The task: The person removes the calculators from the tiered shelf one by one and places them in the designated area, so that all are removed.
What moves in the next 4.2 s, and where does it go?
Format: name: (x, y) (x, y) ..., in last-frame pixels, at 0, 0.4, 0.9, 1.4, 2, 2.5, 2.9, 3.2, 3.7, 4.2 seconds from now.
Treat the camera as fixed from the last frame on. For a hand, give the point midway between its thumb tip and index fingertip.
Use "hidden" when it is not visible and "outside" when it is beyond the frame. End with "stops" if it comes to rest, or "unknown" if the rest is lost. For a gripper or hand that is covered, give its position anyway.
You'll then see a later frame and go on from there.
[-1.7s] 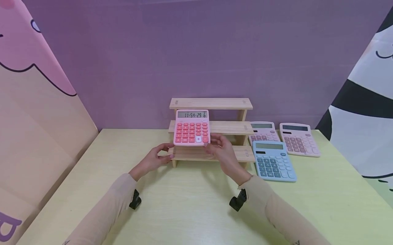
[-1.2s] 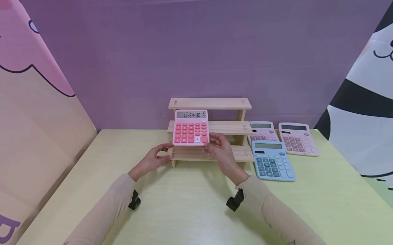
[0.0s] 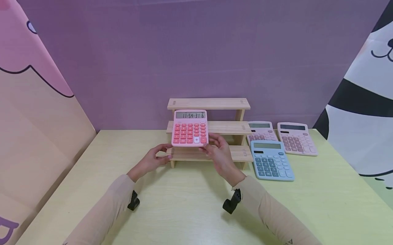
pink calculator with coral keys: (190, 129) (190, 128) (191, 129) (191, 128) (197, 128) (209, 129) (219, 131) (227, 132) (241, 133) (257, 134)
right hand: (213, 138) (213, 138) (214, 139) (215, 139) (221, 139) (233, 140) (242, 142) (250, 143) (263, 144) (280, 146)

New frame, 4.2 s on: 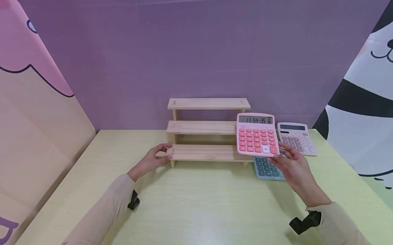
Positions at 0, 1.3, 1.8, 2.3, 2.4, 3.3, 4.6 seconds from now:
pink calculator with coral keys: (257, 135) (293, 145) (302, 151) (310, 157) (312, 158) (312, 163) (312, 164)
right hand: (281, 146) (318, 156) unknown

